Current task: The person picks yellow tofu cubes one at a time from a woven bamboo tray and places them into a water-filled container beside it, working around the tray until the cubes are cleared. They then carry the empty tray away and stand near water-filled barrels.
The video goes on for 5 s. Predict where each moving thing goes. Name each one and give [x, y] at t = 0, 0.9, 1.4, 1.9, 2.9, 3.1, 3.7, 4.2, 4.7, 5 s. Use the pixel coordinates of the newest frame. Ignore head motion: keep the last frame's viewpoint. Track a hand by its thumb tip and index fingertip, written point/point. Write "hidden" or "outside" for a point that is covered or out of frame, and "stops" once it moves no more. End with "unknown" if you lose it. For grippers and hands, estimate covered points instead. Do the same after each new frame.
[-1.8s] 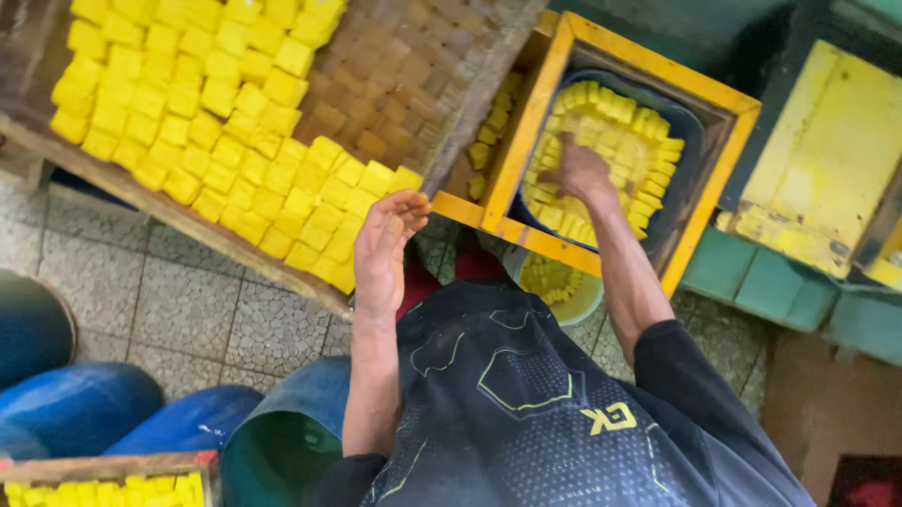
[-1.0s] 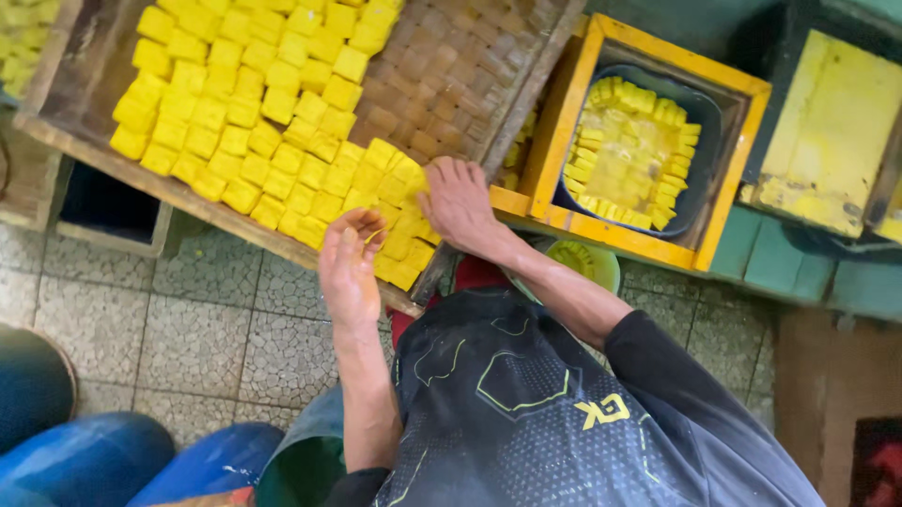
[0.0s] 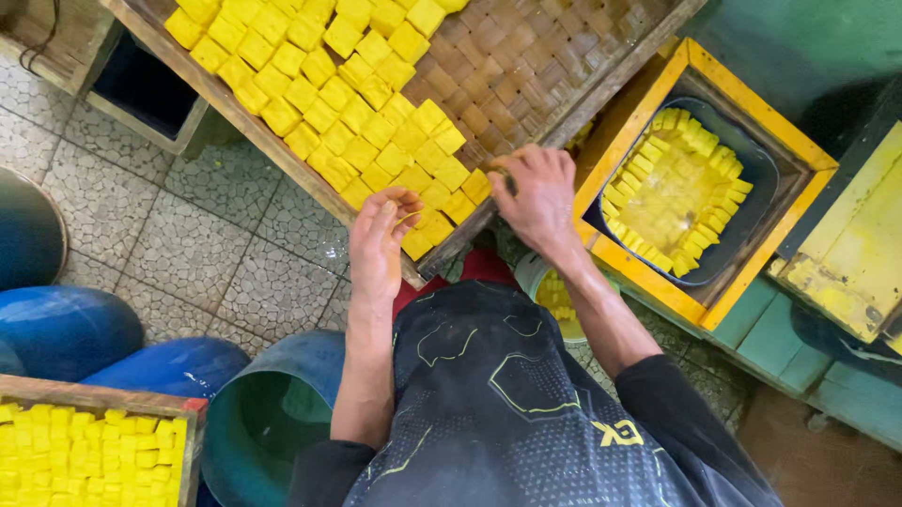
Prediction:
stack of yellow tofu cubes: hidden [444, 146] [367, 200] [341, 202] [412, 170] [517, 189] [624, 177] [646, 184] stops
yellow tofu cube: hidden hidden hidden hidden hidden hidden hidden hidden [434, 202] [549, 169]
left hand: [388, 206]/[399, 193] [389, 185]/[400, 176] [350, 187]/[379, 171] [314, 192]/[335, 178] [352, 138]/[410, 129] [483, 143]/[527, 139] [431, 179]/[457, 172] [380, 175]/[377, 151] [409, 194]/[430, 175] [401, 166]/[393, 136]
right hand: [498, 178]/[504, 165] [442, 158]/[462, 123] [438, 162]/[449, 138] [424, 137]/[440, 111] [417, 203]/[450, 128] [500, 177]/[527, 130] [625, 177]/[647, 167] [454, 207]/[462, 186] [428, 219]/[439, 186] [561, 174]/[568, 131]

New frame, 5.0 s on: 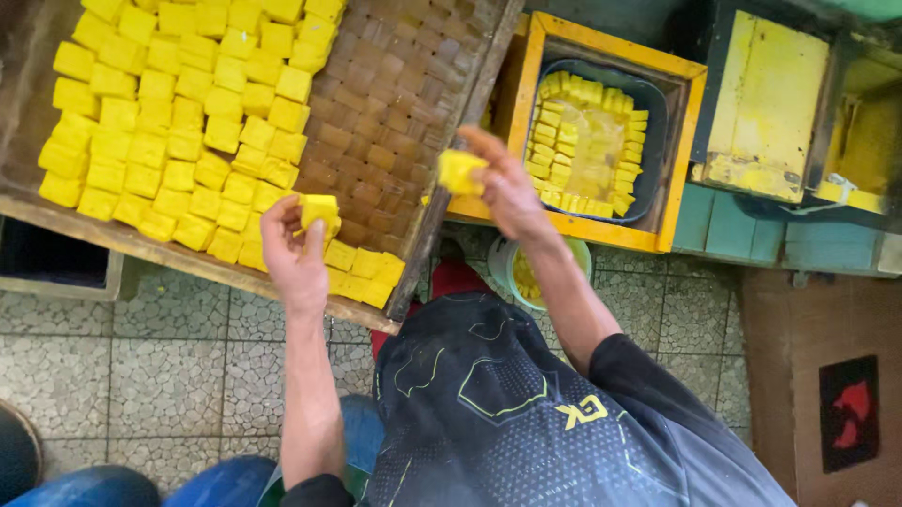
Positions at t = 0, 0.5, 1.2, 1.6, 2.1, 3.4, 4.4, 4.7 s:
yellow tofu cube: [461, 172] [571, 118] hidden hidden hidden hidden hidden hidden
stack of yellow tofu cubes: [320, 214] [346, 236] [349, 228] [332, 224] [337, 196] [314, 207] [572, 155] hidden
left hand: [325, 226]/[305, 202] [345, 246]/[327, 228] [349, 239]/[331, 222] [334, 233]/[316, 209] [299, 174]/[316, 166] [246, 219]/[289, 165] [365, 211]/[364, 192] [318, 237]/[294, 223]
right hand: [472, 173]/[462, 132] [560, 123]/[573, 94] outside outside [278, 48]/[279, 22] [344, 255]/[316, 188] [570, 140]/[582, 115] [334, 81]/[339, 62]

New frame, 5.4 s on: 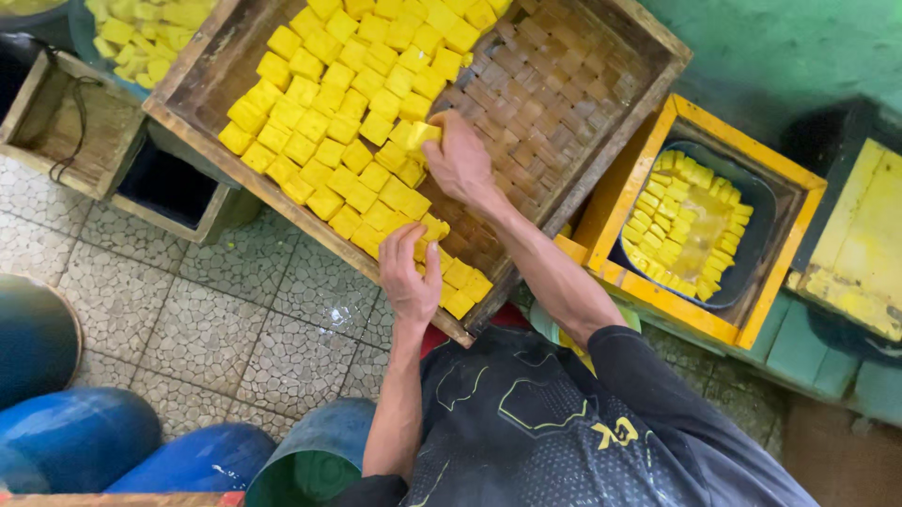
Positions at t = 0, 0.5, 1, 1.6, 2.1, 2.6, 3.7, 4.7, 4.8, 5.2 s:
yellow tofu cube: [423, 138] [421, 154] [415, 156] [595, 201] [695, 200] hidden hidden hidden hidden hidden
left hand: [433, 244]/[421, 227] [404, 189]/[397, 148] [382, 201]/[369, 186] [513, 215]/[524, 190] [509, 225]/[518, 206] [476, 222]/[485, 208] [470, 192]/[473, 174] [408, 158]/[397, 139] [403, 138]/[393, 122] [375, 159]/[389, 144]
right hand: [420, 149]/[434, 123] [413, 171]/[415, 139] [402, 172]/[409, 140] [569, 224]/[588, 187] [677, 190]/[696, 192] [705, 181]/[705, 189] [522, 161]/[522, 130] [455, 3]/outside [440, 47]/[456, 5] [445, 34]/[455, 17]

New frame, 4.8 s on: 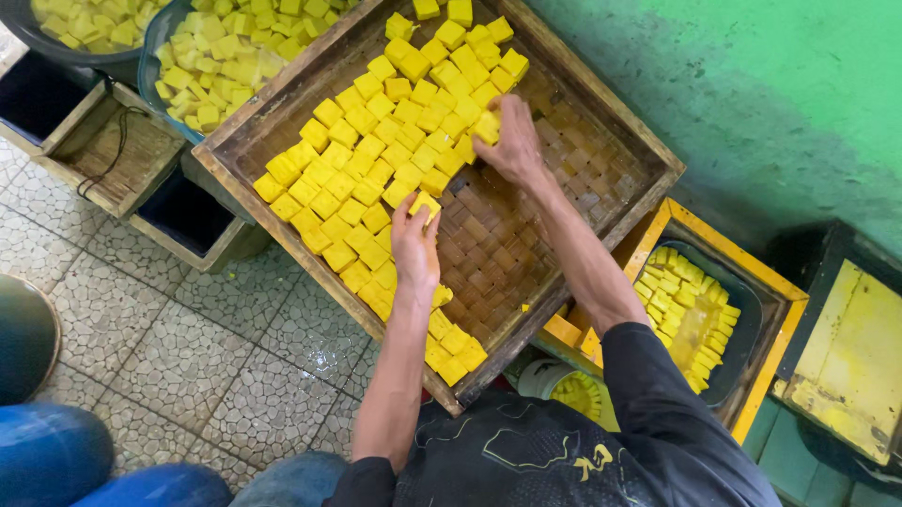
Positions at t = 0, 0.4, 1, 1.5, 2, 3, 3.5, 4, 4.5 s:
stack of yellow tofu cubes: [424, 208] [421, 234] [412, 233] [412, 251] [444, 259] [667, 352] hidden hidden hidden
small yellow tofu scrap: hidden hidden hidden [477, 175] [477, 175] [477, 175] [510, 248] [481, 303] [483, 309]
yellow tofu cube: hidden hidden hidden hidden hidden hidden [433, 180] [429, 187] [720, 290]
left hand: [421, 206]/[414, 190] [392, 221]/[408, 209] [368, 226]/[388, 203] [368, 241]/[392, 220] [388, 238]/[422, 212] [451, 202]/[444, 183] [507, 253]/[510, 241] [483, 311]/[482, 299] [481, 316]/[484, 303]
right hand: [467, 135]/[485, 103] [472, 125]/[483, 111] [459, 181]/[467, 150] [460, 212]/[456, 181] [443, 292]/[468, 222] [666, 316]/[675, 306] [477, 152]/[482, 142] [425, 197]/[434, 172] [723, 290]/[722, 280]

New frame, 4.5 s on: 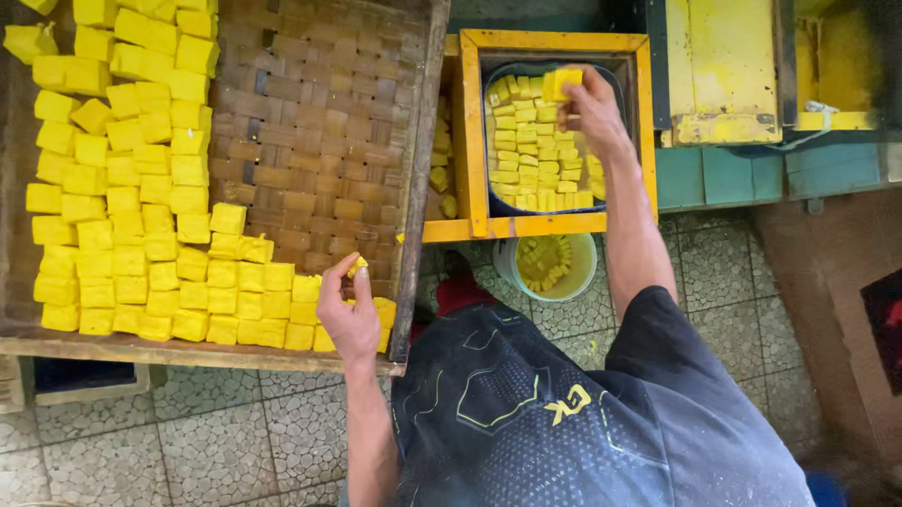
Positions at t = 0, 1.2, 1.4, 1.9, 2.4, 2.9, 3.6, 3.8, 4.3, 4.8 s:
small yellow tofu scrap: [358, 265] [328, 286] [348, 244] [397, 121] stops
yellow tofu cube: [228, 218] [259, 189] [492, 79] [565, 109] hidden hidden hidden hidden hidden hidden
yellow tofu cube: hidden hidden hidden hidden [306, 285] [306, 285] [306, 285] [306, 285] [297, 300] [446, 170]
left hand: [363, 270]/[356, 258] [335, 288]/[325, 277] [354, 250]/[335, 234] [346, 274]/[336, 260] [289, 317]/[278, 310] [310, 307]/[300, 298] [268, 370]/[256, 367] [258, 389]/[246, 386] [249, 365]/[239, 361] [282, 308]/[275, 301]
right hand: [562, 83]/[559, 72] [281, 194]/[264, 153] [488, 89]/[491, 65] [565, 114]/[559, 100] [570, 114]/[563, 104] [568, 88]/[574, 69] [279, 233]/[277, 213] [323, 270]/[317, 250] [317, 313]/[302, 273] [444, 176]/[448, 135]

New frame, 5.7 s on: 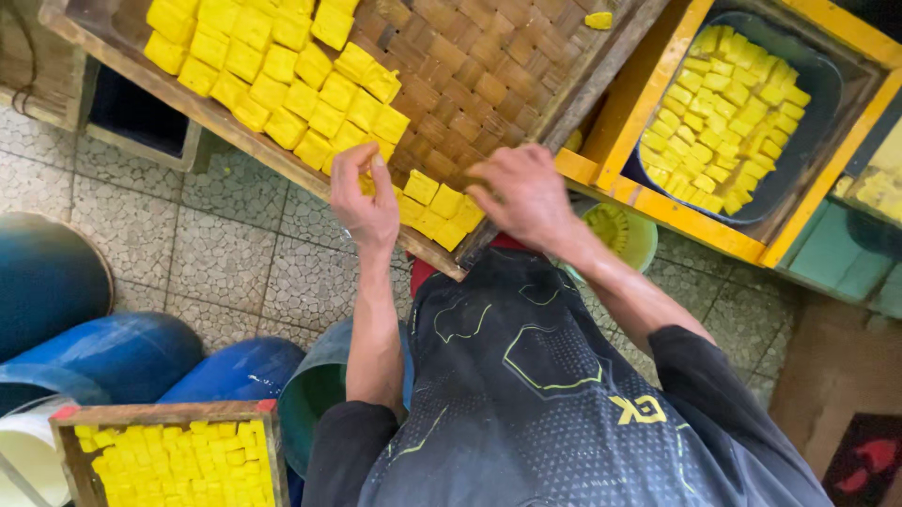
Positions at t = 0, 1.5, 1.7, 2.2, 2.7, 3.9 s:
stack of yellow tofu cubes: hidden hidden [429, 216] [370, 140] [338, 141] [332, 143]
left hand: [376, 159]/[371, 150] [413, 186]/[417, 155] [413, 202]/[429, 173] [341, 130]/[357, 119] [302, 127]/[327, 111] [285, 125]/[313, 86]
right hand: [474, 195]/[477, 176] [471, 205]/[476, 182] [455, 217]/[458, 195] [399, 125]/[409, 100] [382, 93]/[396, 58] [385, 100]/[389, 70]

